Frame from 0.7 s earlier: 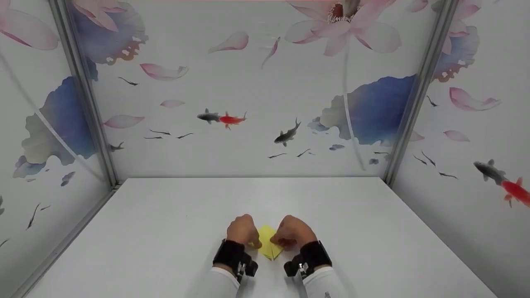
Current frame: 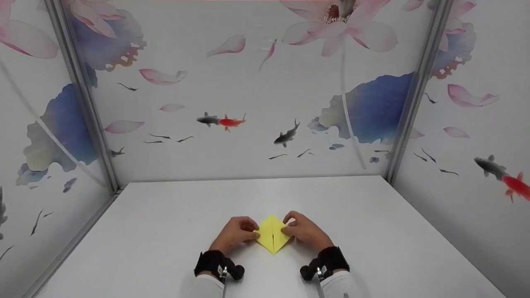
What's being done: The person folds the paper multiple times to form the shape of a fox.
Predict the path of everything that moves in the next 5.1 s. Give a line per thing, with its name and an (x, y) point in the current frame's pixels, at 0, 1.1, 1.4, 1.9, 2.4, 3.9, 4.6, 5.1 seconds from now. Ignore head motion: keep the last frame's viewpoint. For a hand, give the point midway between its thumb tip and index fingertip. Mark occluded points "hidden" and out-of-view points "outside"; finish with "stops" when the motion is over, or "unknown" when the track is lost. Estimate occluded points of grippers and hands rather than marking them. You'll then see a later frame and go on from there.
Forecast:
yellow folded paper: (273, 233) (274, 199) (273, 224) (272, 236) stops
left hand: (263, 232) (266, 201) (264, 223) (260, 235) (262, 244) (252, 236) (270, 247) (271, 250)
right hand: (287, 228) (290, 204) (288, 222) (290, 236) (290, 237) stops

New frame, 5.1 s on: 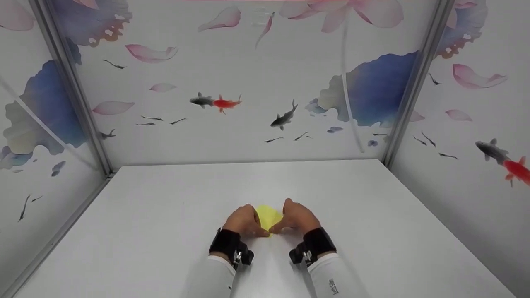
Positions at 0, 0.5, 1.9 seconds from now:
right hand: (283, 223) (284, 224) (296, 215)

